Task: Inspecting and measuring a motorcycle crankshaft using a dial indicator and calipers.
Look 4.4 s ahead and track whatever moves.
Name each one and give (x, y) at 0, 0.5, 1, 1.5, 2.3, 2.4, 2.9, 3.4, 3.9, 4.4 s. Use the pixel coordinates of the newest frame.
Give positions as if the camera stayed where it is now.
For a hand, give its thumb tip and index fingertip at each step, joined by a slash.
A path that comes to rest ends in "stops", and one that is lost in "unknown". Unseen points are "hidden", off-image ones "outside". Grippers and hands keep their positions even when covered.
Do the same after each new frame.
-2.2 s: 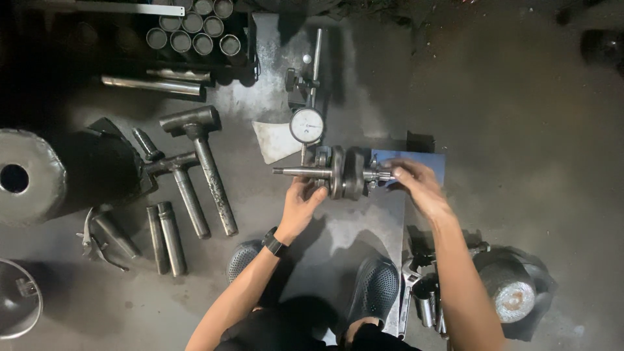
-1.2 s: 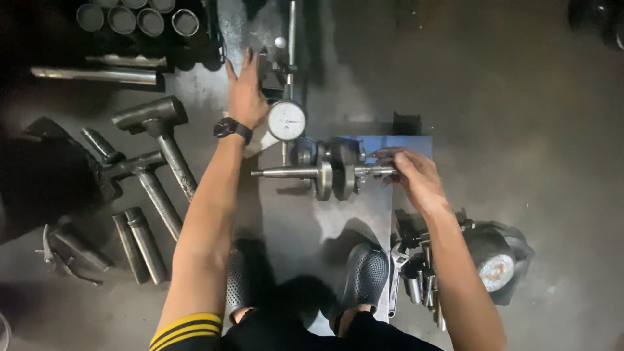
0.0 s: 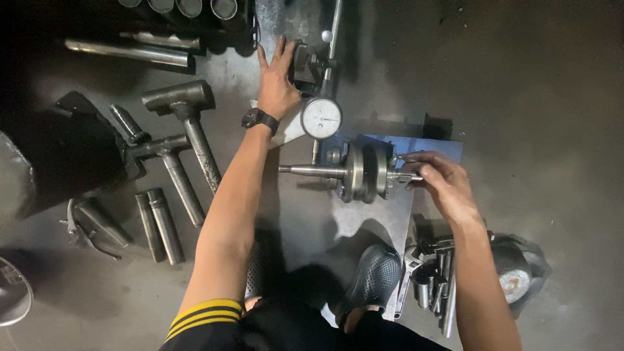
round domed steel anvil block: (509, 273) (509, 273) (509, 273) (509, 273) (509, 273) (509, 273) (509, 273) (509, 273) (509, 273) (568, 255)
left hand: (301, 84)/(293, 41) (293, 85)/(292, 41) (298, 85)/(292, 38) (323, 194)/(319, 166) (335, 190)/(328, 165) (334, 190)/(328, 168) (331, 195)/(320, 173) outside/(459, 314) (525, 302)/(519, 291) (526, 279)/(526, 270)
right hand: (421, 166)/(411, 158) (426, 162)/(415, 159) (409, 174)/(405, 173) (415, 172)/(410, 156) (414, 165)/(406, 156) (414, 164)/(405, 156) (426, 161)/(414, 162) (493, 298)/(479, 300) (503, 309)/(472, 292) (566, 264)/(590, 272)

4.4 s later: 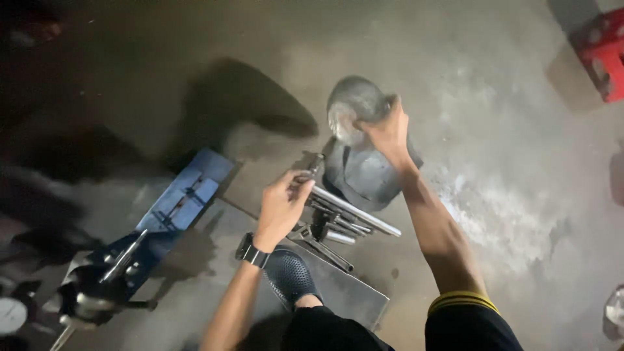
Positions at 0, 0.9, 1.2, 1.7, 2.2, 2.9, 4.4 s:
steel motorcycle crankshaft: (97, 295) (97, 295) (97, 295) (97, 295) (140, 262) (139, 267) (483, 141)
round domed steel anvil block: (356, 110) (378, 154) stops
left hand: (310, 184)/(310, 175) (314, 183)/(312, 177) (303, 158)/(296, 149) outside (135, 296)/(120, 281) (130, 299)/(120, 280) (256, 251)/(247, 216)
right hand: (355, 121)/(375, 105) (408, 159)/(407, 162) (399, 128)/(404, 122) (180, 193)/(185, 193) (161, 219)/(177, 220) (161, 226)/(162, 225) (473, 144)/(508, 132)

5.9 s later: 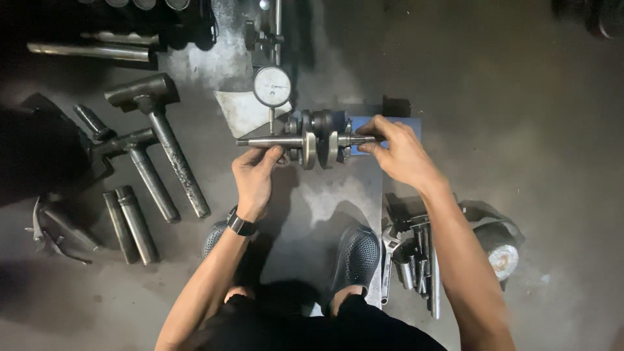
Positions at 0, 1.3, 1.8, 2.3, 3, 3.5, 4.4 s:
steel motorcycle crankshaft: (320, 141) (323, 142) (323, 142) (323, 142) (322, 141) (349, 172) outside
left hand: (278, 148)/(281, 145) (304, 160)/(293, 138) (301, 159)/(291, 135) (301, 159)/(296, 144) (302, 160)/(296, 143) (297, 176)/(296, 169) outside
right hand: (361, 148)/(362, 134) (370, 139)/(365, 135) (365, 147)/(364, 136) (368, 140)/(364, 127) (363, 149)/(365, 123) (380, 163)/(377, 118) unknown

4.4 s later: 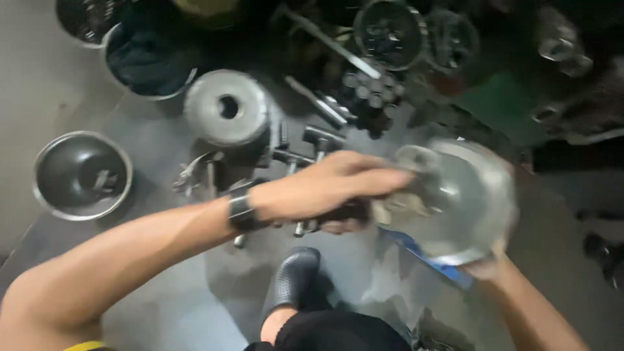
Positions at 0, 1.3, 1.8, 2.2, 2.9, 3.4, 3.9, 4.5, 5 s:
steel motorcycle crankshaft: (450, 200) (208, 153) (210, 154) (204, 155) (330, 212) (516, 289) (438, 246) (426, 239) (421, 239)
short steel rod: (211, 177) (249, 104) (263, 98) (239, 197) stops
left hand: (397, 174)/(414, 197) (183, 160)/(199, 162) (190, 161)/(205, 172) (186, 160)/(201, 165) (300, 203)/(306, 213) (477, 275)/(482, 249) (402, 231)/(401, 235) (392, 227)/(390, 226) (408, 243)/(401, 229)
right hand: (514, 193)/(523, 108) (171, 83)/(191, 111) (170, 78)/(177, 83) (207, 231)/(223, 221) (373, 227)/(378, 197) (509, 308)/(517, 292) (466, 268)/(472, 252) (460, 260)/(465, 248) (452, 255)/(443, 255)

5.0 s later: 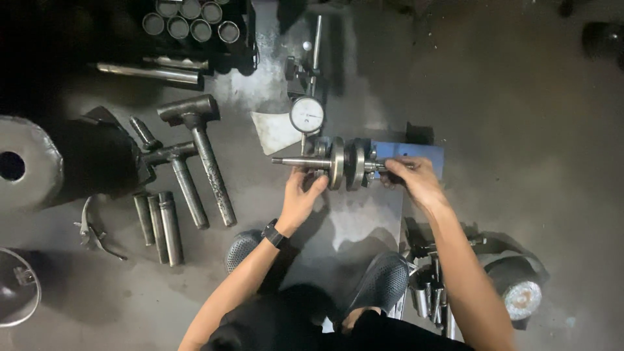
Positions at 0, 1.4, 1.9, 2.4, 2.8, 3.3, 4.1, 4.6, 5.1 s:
steel motorcycle crankshaft: (346, 164) (346, 165) (345, 166) (366, 237) (358, 196) (358, 171) (357, 164) stops
left hand: (325, 179)/(321, 164) (325, 182)/(322, 168) (321, 182)/(316, 168) (323, 135)/(362, 154) (283, 160)/(307, 146) (313, 175)/(316, 175) (330, 181)/(322, 161) (330, 180)/(323, 157) (330, 182)/(323, 163)
right hand: (388, 163)/(383, 165) (400, 152)/(397, 140) (349, 154)/(350, 133) (390, 281)/(373, 257) (393, 244)/(394, 215) (394, 182)/(395, 166) (408, 162)/(409, 162) (400, 177)/(402, 165) (403, 172)/(403, 165)

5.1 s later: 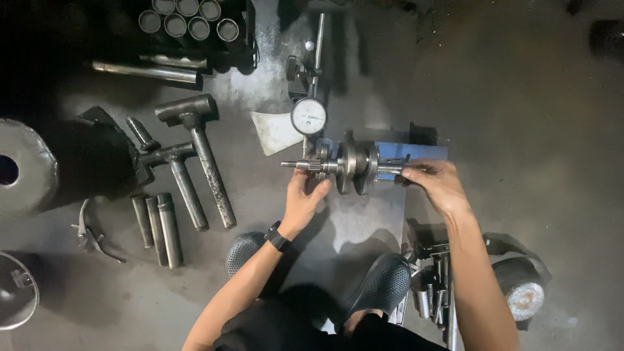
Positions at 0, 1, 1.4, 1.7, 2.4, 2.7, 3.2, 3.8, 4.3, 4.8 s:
steel motorcycle crankshaft: (357, 167) (504, 294) hidden hidden hidden hidden hidden hidden hidden hidden
left hand: (329, 183)/(323, 164) (416, 310)/(439, 231) unknown
right hand: (404, 174)/(404, 166) (512, 342)/(493, 304) unknown

